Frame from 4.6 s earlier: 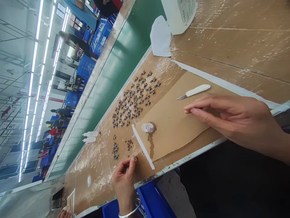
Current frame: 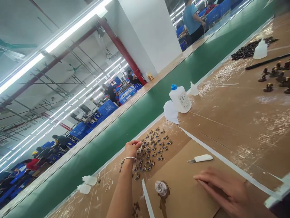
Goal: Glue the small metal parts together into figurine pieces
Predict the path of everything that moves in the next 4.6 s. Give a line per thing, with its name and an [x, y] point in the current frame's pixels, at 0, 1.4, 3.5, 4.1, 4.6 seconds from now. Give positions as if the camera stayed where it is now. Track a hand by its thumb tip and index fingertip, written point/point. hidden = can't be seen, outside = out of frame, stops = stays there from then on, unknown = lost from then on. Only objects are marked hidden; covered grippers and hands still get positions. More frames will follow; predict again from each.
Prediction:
left hand: [140, 140]/[139, 140] [128, 204]/[130, 204] outside/[113, 216] outside outside/[105, 217]

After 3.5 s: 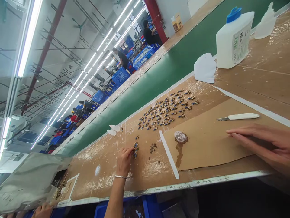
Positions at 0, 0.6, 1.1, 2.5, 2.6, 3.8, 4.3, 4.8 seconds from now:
small metal figurine piece: hidden [132, 150] [132, 148] [169, 138] [174, 137] [178, 131] [153, 160] [157, 161]
left hand: [132, 150]/[135, 148] [131, 151]/[131, 149] [131, 149]/[129, 148] [169, 139]/[163, 138] [174, 137]/[166, 135] [179, 131]/[172, 132] [155, 161]/[150, 162] [157, 161]/[153, 162]

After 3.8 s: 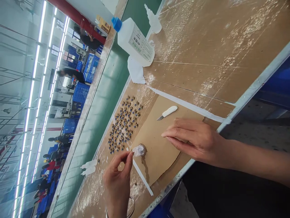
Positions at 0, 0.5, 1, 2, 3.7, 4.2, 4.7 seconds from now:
small metal figurine piece: [133, 153] [130, 189] [134, 186] [135, 184] outside [127, 136] [127, 125]
small round metal base: [135, 184] [135, 184] [135, 184] [136, 186] outside [129, 135] hidden
left hand: [131, 155]/[129, 155] [130, 192]/[129, 192] [133, 189]/[132, 189] [134, 185]/[134, 187] unknown
right hand: [171, 138]/[165, 137] [170, 141]/[162, 141] [169, 141]/[164, 141] [171, 139]/[162, 141] outside [171, 138]/[164, 138] [173, 136]/[164, 137]

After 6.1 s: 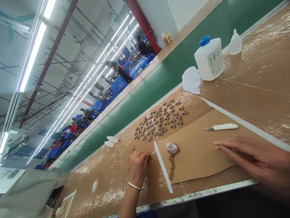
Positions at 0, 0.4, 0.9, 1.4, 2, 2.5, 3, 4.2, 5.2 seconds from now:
left hand: [147, 155]/[149, 156] [153, 175]/[158, 173] [148, 184]/[155, 174] [149, 182]/[155, 173] [151, 186]/[157, 176] [151, 187]/[156, 176] [148, 186]/[152, 176] [130, 169]/[131, 165] [152, 189]/[156, 175]

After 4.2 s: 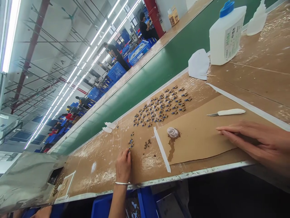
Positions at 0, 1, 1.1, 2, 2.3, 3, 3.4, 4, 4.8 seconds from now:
small metal figurine piece: hidden hidden hidden [147, 152] [154, 142] [161, 134] [166, 129] [170, 127] [170, 127]
left hand: [129, 152]/[130, 149] [150, 169]/[155, 157] [150, 169]/[154, 157] [151, 153]/[146, 150] [156, 144]/[148, 140] [161, 134]/[156, 133] [168, 129]/[162, 130] [172, 126]/[165, 126] [172, 127]/[164, 126]
right hand: [229, 136]/[221, 130] [226, 137]/[219, 130] [226, 137]/[219, 130] [231, 133]/[224, 128] [234, 132]/[226, 128] [238, 131]/[228, 126] [242, 130]/[231, 126] [243, 128]/[231, 126] [243, 129]/[233, 125]

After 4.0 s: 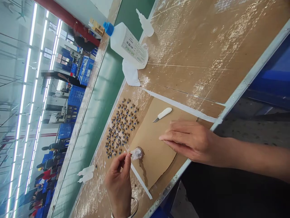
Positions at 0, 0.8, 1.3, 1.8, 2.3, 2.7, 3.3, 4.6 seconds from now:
small round metal base: [135, 185] [135, 185] [135, 185] [135, 185] [135, 185] [136, 187] hidden [171, 202]
small metal figurine piece: [131, 154] [130, 155] [130, 189] [135, 188] [136, 187] [137, 187] [135, 185] outside
left hand: [130, 155]/[127, 154] [129, 157]/[125, 157] [129, 192]/[129, 193] outside outside outside [132, 185]/[133, 186] outside
right hand: [168, 142]/[162, 142] [169, 143]/[162, 141] [168, 145]/[160, 144] [168, 143]/[159, 143] [169, 143]/[159, 143] [169, 143]/[160, 143] [169, 144]/[160, 144] outside

